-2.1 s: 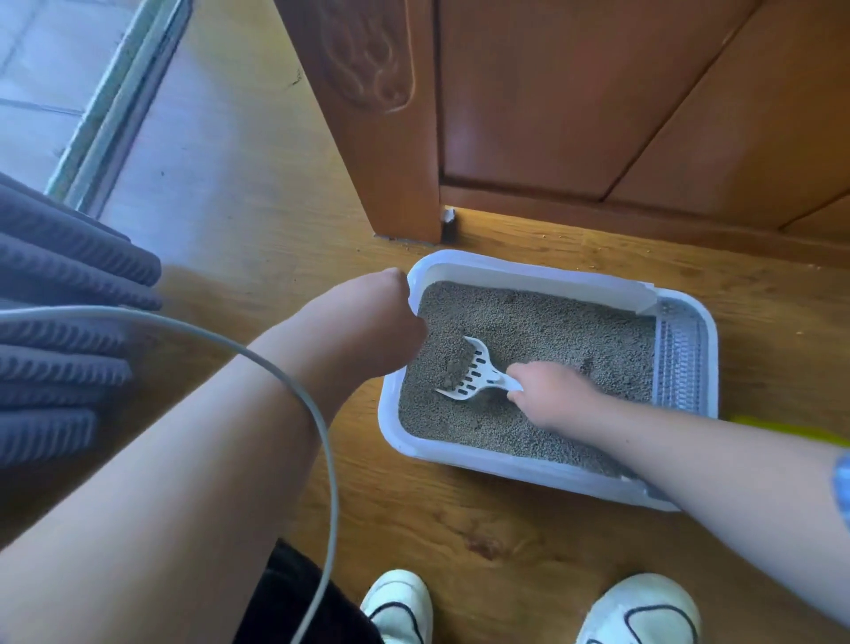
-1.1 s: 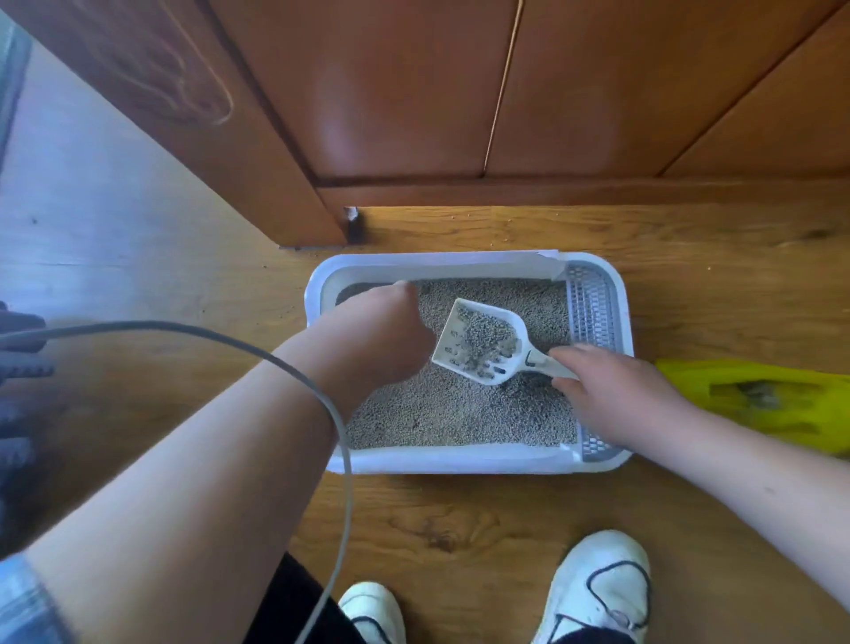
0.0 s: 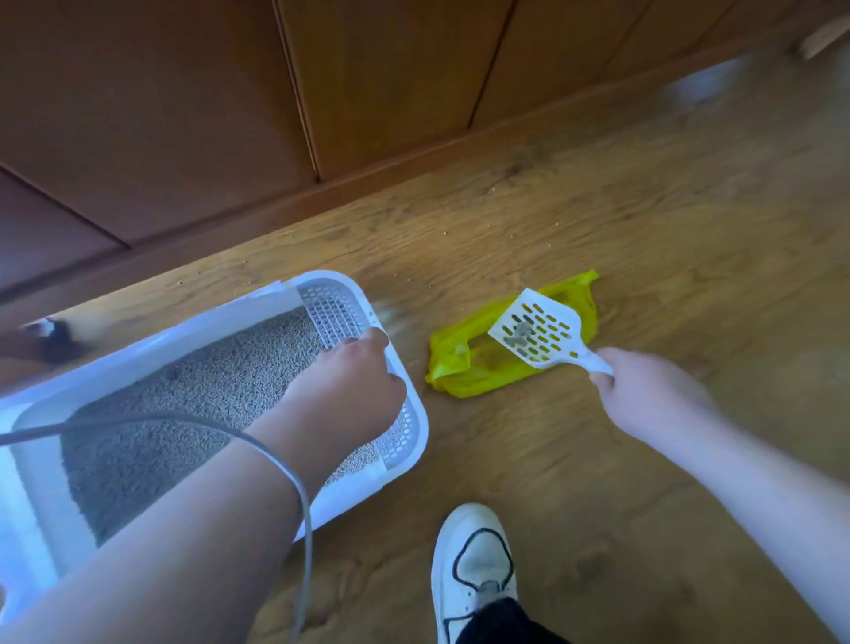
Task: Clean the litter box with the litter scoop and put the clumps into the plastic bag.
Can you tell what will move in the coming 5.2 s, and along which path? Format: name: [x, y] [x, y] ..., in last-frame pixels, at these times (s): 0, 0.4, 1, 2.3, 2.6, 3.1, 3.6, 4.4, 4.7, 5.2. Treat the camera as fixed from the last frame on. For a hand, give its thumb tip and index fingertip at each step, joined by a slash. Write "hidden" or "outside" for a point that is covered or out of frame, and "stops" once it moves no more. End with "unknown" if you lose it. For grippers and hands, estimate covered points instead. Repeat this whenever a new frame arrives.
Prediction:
white slotted litter scoop: [555, 339] [568, 352] [397, 328] [130, 463] [135, 439] [140, 421] [170, 421] [188, 437] [197, 461] [197, 466]
left hand: [388, 366]/[384, 331] [398, 373]/[392, 344] [296, 387]/[295, 367] [99, 493]/[109, 480] [113, 466]/[129, 470] [149, 460]/[150, 473] [174, 456]/[175, 464] [146, 471]/[150, 444] [152, 478]/[152, 468] [165, 483]/[158, 479]
right hand: [594, 369]/[599, 372] [607, 359]/[607, 357] [454, 339]/[469, 348] [300, 363]/[308, 308] [305, 367]/[314, 310] [312, 367]/[314, 311] [315, 370]/[317, 314] [317, 363]/[314, 312] stops

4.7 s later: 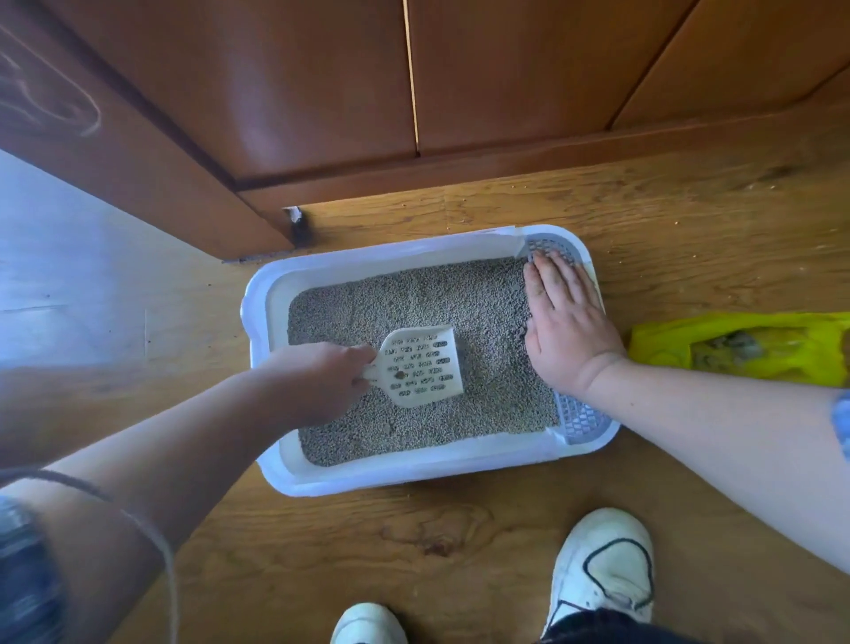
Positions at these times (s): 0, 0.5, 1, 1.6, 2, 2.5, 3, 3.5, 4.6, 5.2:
white slotted litter scoop: [402, 369] [399, 373] [419, 369] [478, 361] [448, 362] [441, 360] [443, 362] [457, 317] [762, 355] [618, 302]
left hand: [369, 369]/[365, 361] [374, 378]/[364, 372] [385, 376]/[380, 384] [463, 370]/[459, 371] [417, 379]/[419, 369] [411, 377]/[415, 361] [412, 378]/[415, 372] [425, 336]/[416, 336] [712, 366]/[732, 351] [566, 326]/[573, 333]
right hand: [531, 319]/[535, 269] [532, 318]/[533, 268] [534, 316]/[533, 269] [553, 307]/[533, 265] [550, 312]/[531, 270] [549, 311]/[531, 271] [548, 315]/[527, 277] [561, 310]/[532, 265] [829, 466]/[824, 420] [682, 328]/[676, 288]

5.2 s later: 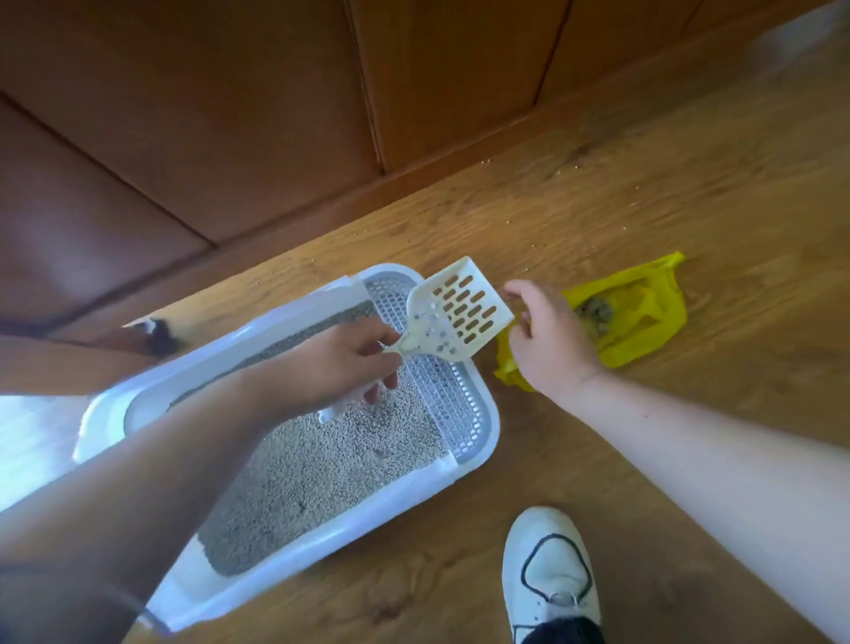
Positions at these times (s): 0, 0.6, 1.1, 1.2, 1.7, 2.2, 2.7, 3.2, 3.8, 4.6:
white slotted litter scoop: [437, 323] [276, 465] [345, 465] [360, 461] [387, 440] [353, 445] [331, 457] [313, 433] [313, 424] [350, 345]
left hand: [397, 360]/[407, 364] [239, 484]/[243, 489] [330, 484]/[332, 503] [345, 482]/[346, 500] [372, 456]/[372, 476] [325, 473]/[314, 502] [303, 486]/[298, 513] [288, 470]/[299, 486] [285, 461]/[296, 462] [314, 390]/[339, 378]
right hand: [519, 321]/[503, 287] [413, 338]/[401, 315] [414, 341]/[398, 316] [415, 339]/[399, 315] [414, 339]/[397, 316] [417, 340]/[397, 314] [417, 340]/[398, 313] [417, 339]/[397, 315] [416, 340]/[399, 315] [471, 311]/[435, 285]

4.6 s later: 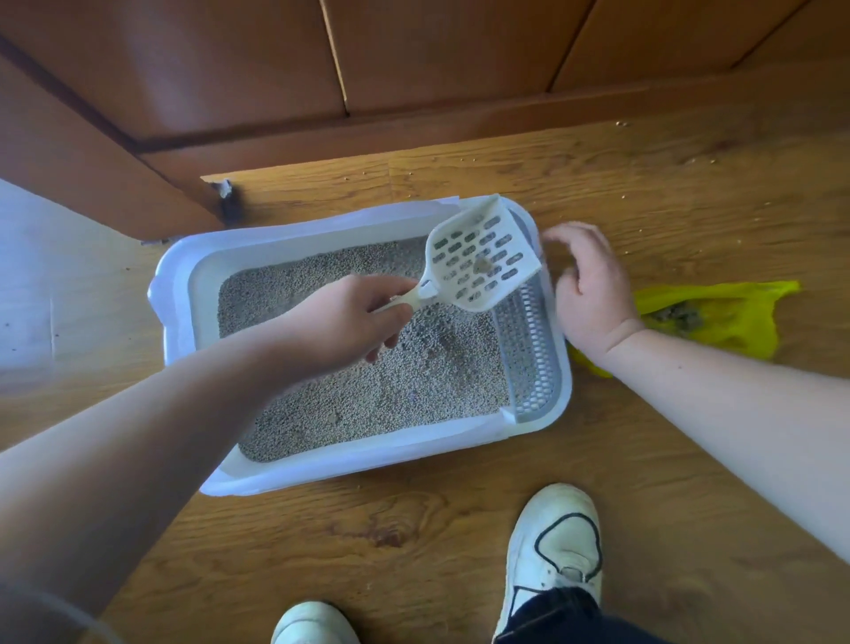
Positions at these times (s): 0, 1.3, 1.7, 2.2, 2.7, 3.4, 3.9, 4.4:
white slotted litter scoop: [460, 268] [600, 272] [391, 310] [347, 313] [440, 300] [404, 328] [385, 339] [383, 316]
left hand: [408, 304]/[436, 300] [536, 286]/[566, 292] [339, 335]/[360, 321] [307, 313]/[311, 315] [412, 310]/[428, 308] [362, 353]/[377, 321] [339, 371]/[355, 344] [337, 358]/[350, 329]
right hand: [577, 274]/[545, 236] [678, 320]/[673, 287] [516, 275]/[500, 240] [508, 284]/[498, 245] stops

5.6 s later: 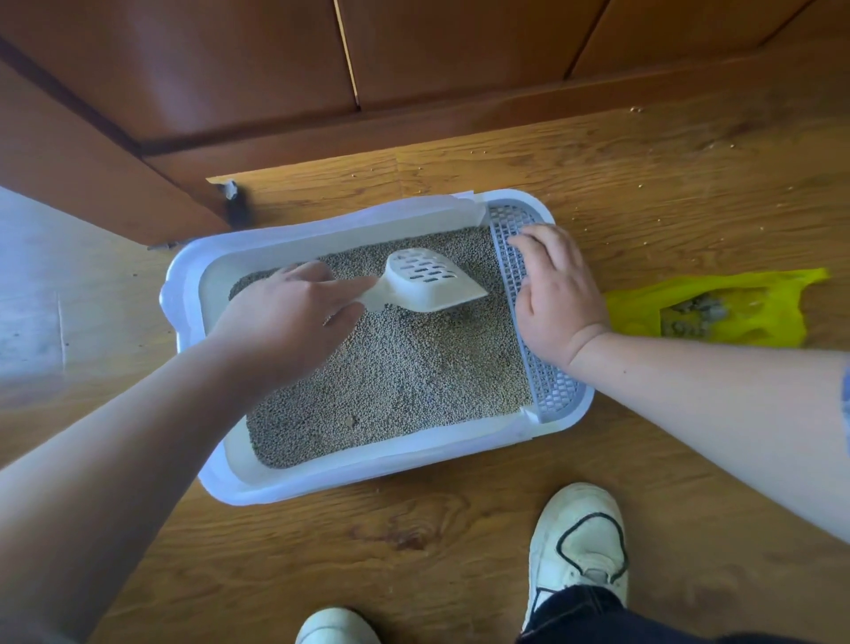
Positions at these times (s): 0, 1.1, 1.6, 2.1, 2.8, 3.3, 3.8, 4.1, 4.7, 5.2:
white slotted litter scoop: [410, 284] [379, 293] [381, 313] [384, 336] [285, 401] [309, 407] [334, 397] [344, 392] [374, 377] [385, 352]
left hand: [359, 302]/[379, 271] [311, 301]/[321, 313] unknown

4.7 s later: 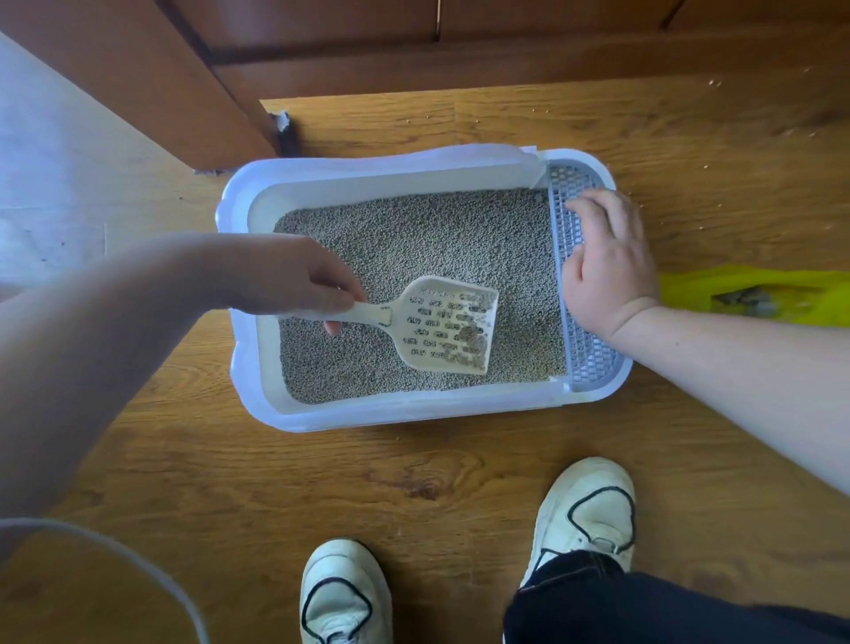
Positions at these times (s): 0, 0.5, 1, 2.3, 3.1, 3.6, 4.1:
white slotted litter scoop: [418, 321] [433, 298] [530, 226] [579, 192] [447, 267] [455, 239] [458, 218]
left hand: [355, 301]/[367, 317] [362, 290]/[379, 310] [455, 238]/[463, 252] [497, 203]/[525, 206] [393, 264]/[417, 256] [384, 245]/[436, 233] [404, 219]/[418, 235]
right hand: [587, 249]/[576, 204] [587, 249]/[579, 203] [632, 241]/[601, 202] [743, 213]/[730, 179] [586, 247]/[575, 210] stops

